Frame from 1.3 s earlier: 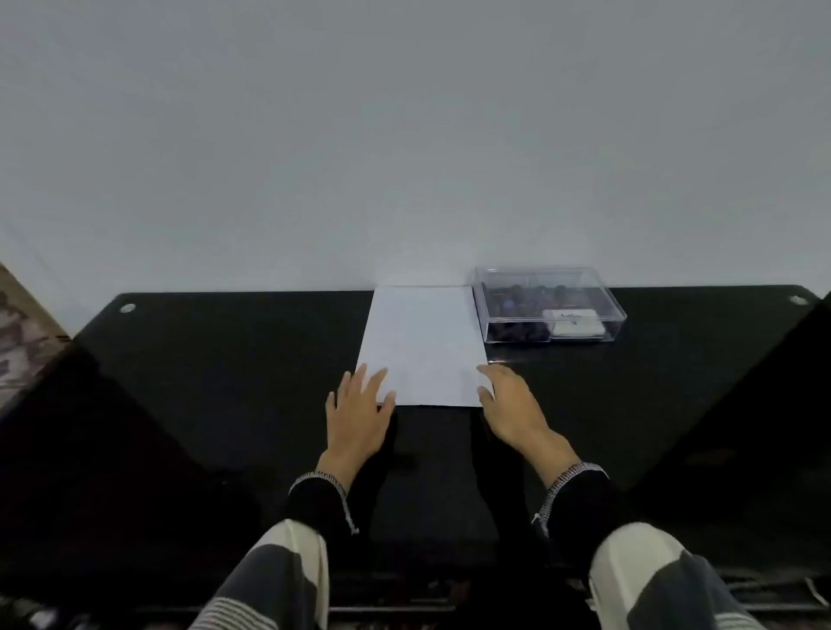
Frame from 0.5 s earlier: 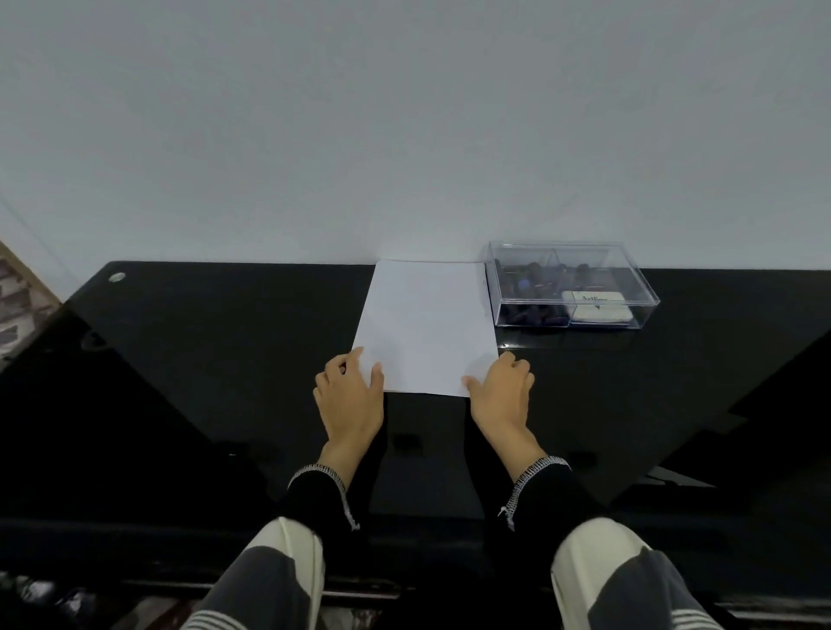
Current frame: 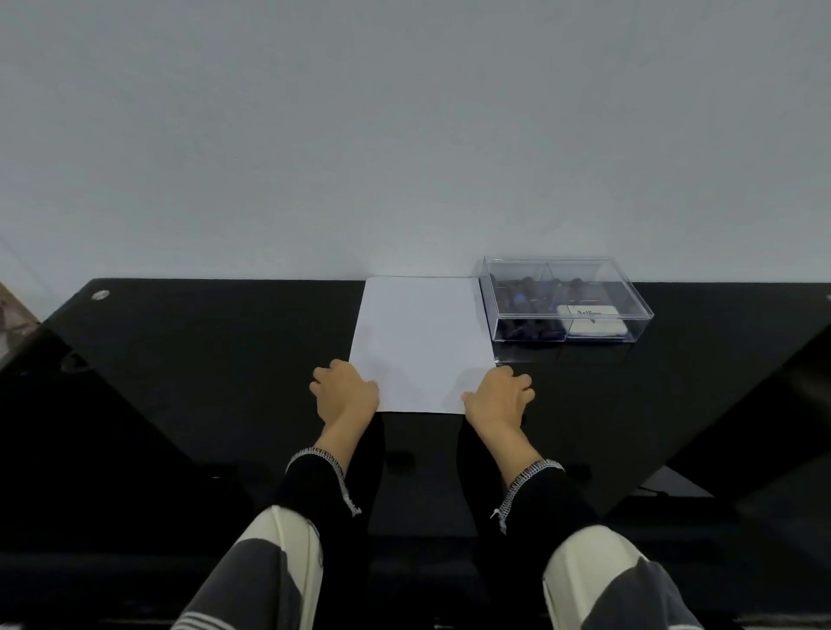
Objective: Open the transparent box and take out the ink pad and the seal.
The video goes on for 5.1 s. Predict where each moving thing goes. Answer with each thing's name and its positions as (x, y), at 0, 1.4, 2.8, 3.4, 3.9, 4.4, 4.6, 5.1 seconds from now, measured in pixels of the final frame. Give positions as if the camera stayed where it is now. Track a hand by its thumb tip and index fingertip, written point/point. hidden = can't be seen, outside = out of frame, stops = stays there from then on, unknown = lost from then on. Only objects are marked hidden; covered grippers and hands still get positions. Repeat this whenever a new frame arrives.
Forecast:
stack of white paper: (422, 342) (429, 387) (425, 411) stops
transparent compartment box: (564, 309) (564, 309) (564, 309) (562, 306) (571, 322) (592, 386) (594, 397) (596, 393)
transparent box lid: (565, 287) (565, 287) (565, 287) (568, 284) (578, 299) (607, 367) (611, 380) (616, 381)
Artline ink pad: (592, 320) (592, 320) (592, 320) (596, 317) (604, 335) (639, 405) (644, 419) (648, 419)
left hand: (368, 385)/(342, 375) (356, 425)/(361, 420) (438, 401)/(446, 386) (503, 333)/(486, 303) (509, 347)/(509, 315) (501, 415)/(515, 400) (494, 431)/(515, 410) (451, 434)/(438, 398)
right hand: (473, 391)/(502, 377) (502, 423)/(499, 422) (543, 427)/(543, 401) (620, 314)/(648, 315) (626, 332)/(651, 332) (668, 403)/(698, 405) (676, 417)/(707, 419) (569, 426)/(568, 404)

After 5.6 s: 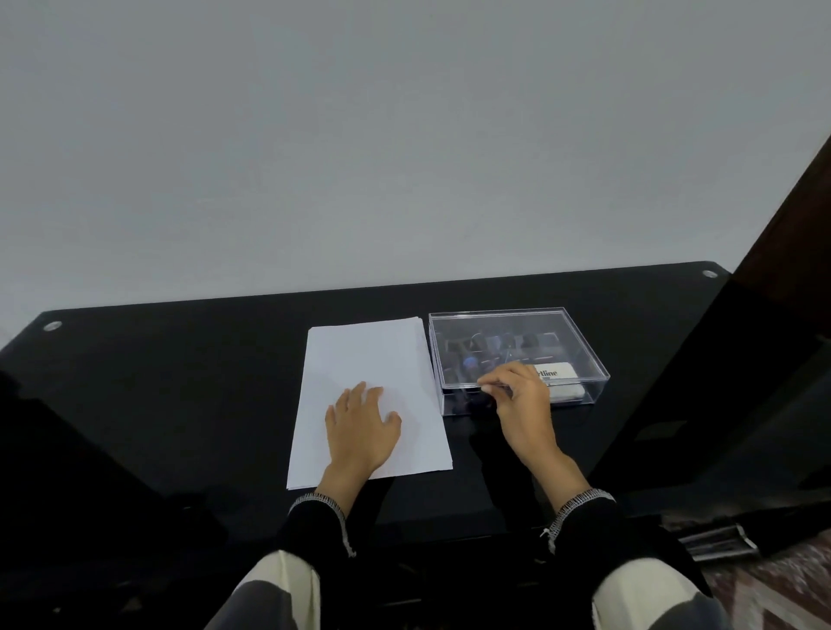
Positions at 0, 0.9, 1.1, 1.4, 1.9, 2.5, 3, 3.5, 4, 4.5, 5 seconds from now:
transparent box lid: (513, 347) (473, 311) (467, 309) (478, 282) (468, 287) (464, 286) (471, 296) (473, 302) stops
left hand: (390, 408)/(376, 384) (400, 339)/(400, 338) (391, 328)/(394, 330) (378, 354)/(377, 347) (381, 364)/(366, 351) (381, 363)/(366, 350) (381, 363)/(367, 351) (381, 363)/(368, 350) (369, 356)/(360, 348) (349, 361)/(319, 351) (323, 375)/(311, 360)
right hand: (489, 385)/(477, 383) (507, 346)/(544, 334) (492, 332)/(490, 335) (497, 303)/(495, 300) (478, 292)/(492, 294) (480, 303)/(481, 294) (499, 312)/(494, 306) (501, 324)/(494, 316) (452, 306)/(448, 319) (422, 314)/(425, 326) (424, 372)/(428, 374)

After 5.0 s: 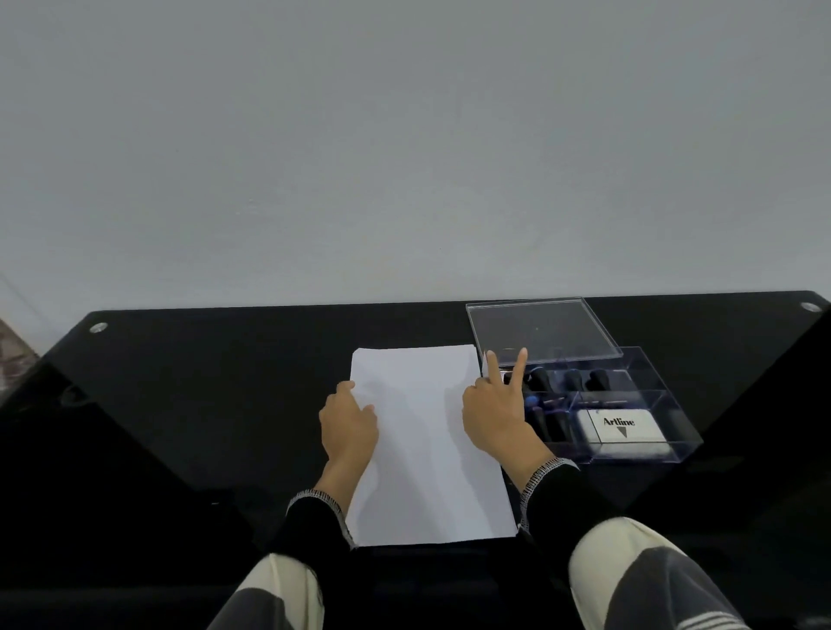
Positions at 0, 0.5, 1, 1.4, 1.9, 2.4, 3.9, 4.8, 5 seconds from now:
stack of white paper: (421, 442) (429, 462) (431, 476) (419, 473) stops
Artline ink pad: (622, 430) (622, 430) (622, 430) (622, 430) (632, 421) hidden (435, 451) (448, 443) (485, 438)
left hand: (367, 405)/(354, 385) (349, 431)/(367, 421) (352, 443)/(361, 435) (479, 447)/(476, 420) (514, 438)/(493, 385) (501, 428)/(485, 380) (439, 467)/(415, 413) (426, 475)/(421, 420) (432, 450)/(430, 419)
right hand: (478, 408)/(481, 410) (487, 421)/(470, 388) (497, 418)/(488, 388) (558, 398)/(554, 381) (587, 412)/(587, 391) (598, 387)/(610, 379) (454, 456)/(435, 458) (479, 443)/(464, 432) (527, 431)/(505, 440)

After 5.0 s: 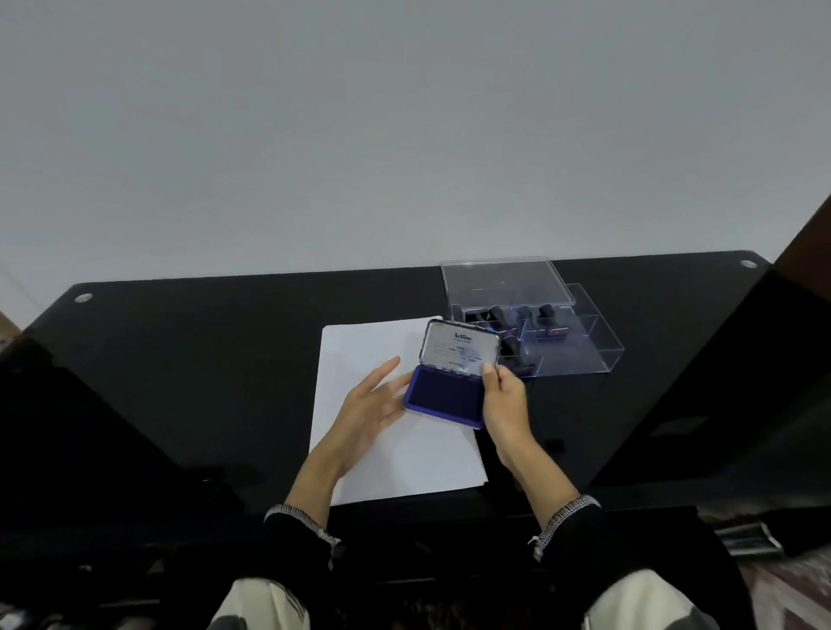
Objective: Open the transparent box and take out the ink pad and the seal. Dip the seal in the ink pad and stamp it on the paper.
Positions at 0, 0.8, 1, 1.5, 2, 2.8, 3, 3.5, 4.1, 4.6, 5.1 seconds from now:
stack of white paper: (392, 405) (392, 405) (392, 405) (392, 405) (397, 408) (368, 376) (358, 325) (375, 318) (395, 403) stops
Artline ink pad: (452, 374) (535, 431) (534, 430) (530, 423) stops
left hand: (403, 381)/(402, 359) (435, 415)/(449, 402) (431, 412)/(448, 401) (365, 402)/(335, 384) (353, 416)/(329, 378) (301, 382)/(306, 371) (287, 337)/(290, 328) (302, 352)/(313, 353) (343, 407)/(334, 373) (408, 390)/(393, 371) (407, 389)/(394, 373)
right hand: (488, 365)/(469, 374) (573, 405)/(563, 408) (563, 398)/(568, 395) (488, 405)/(528, 384) (445, 427)/(465, 396) (422, 387)/(435, 380) (417, 355)/(415, 334) (445, 360)/(444, 355) (453, 412)/(464, 376) (502, 332)/(509, 326) (500, 337)/(511, 325)

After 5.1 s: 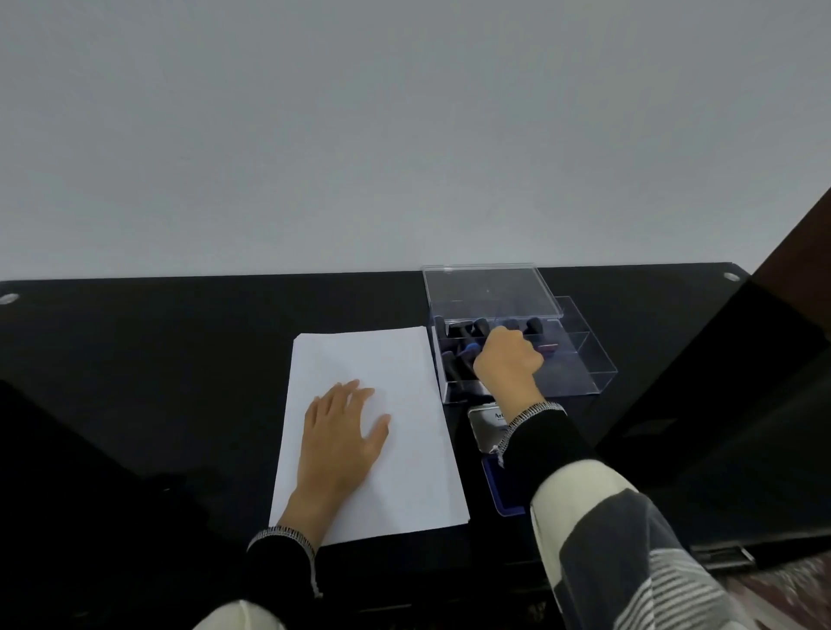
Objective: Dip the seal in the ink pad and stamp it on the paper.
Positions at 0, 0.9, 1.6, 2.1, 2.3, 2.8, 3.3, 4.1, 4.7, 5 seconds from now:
purple and black stamp: hidden (567, 401) (573, 400) (542, 425) (536, 437) (518, 443) (518, 443) (518, 449) (517, 448) (511, 433)
left hand: (384, 416)/(370, 393) (506, 524)/(463, 415) (512, 509)/(471, 405) (509, 523)/(484, 436) (505, 502)/(484, 436) (424, 429)/(423, 406) (408, 436)/(394, 407) (337, 422)/(308, 399) stops
right hand: (487, 356)/(497, 342) (554, 391)/(555, 381) (560, 388)/(563, 387) (517, 407)/(537, 429) (510, 423)/(535, 440) (506, 431)/(521, 440) (513, 434)/(524, 445) (512, 438)/(521, 448) (510, 438)/(519, 447) (511, 428)/(517, 437)

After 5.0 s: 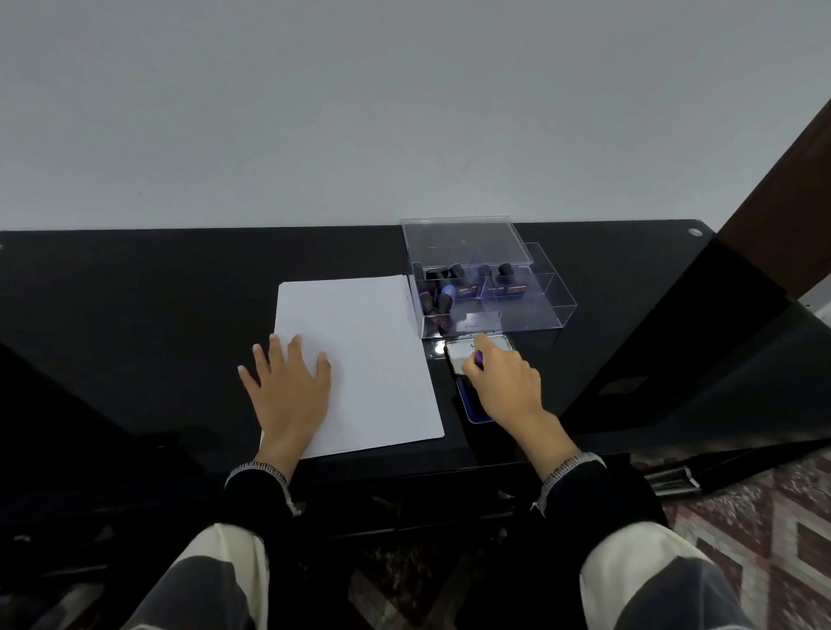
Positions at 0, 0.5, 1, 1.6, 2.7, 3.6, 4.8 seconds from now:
purple and black stamp: (479, 361) (481, 366) (482, 371) (478, 363) (480, 363) (482, 369) (416, 342)
left hand: (320, 356)/(293, 337) (320, 356)/(293, 338) (321, 355)/(295, 339) (321, 355)/(295, 337) (406, 375)/(403, 374) (477, 418)/(453, 355) (293, 371)/(281, 364)
right hand: (479, 357)/(484, 364) (479, 359)/(483, 366) (480, 363)/(485, 368) (477, 357)/(481, 360) (478, 360)/(483, 364) (478, 362)/(485, 367) (407, 336)/(409, 341)

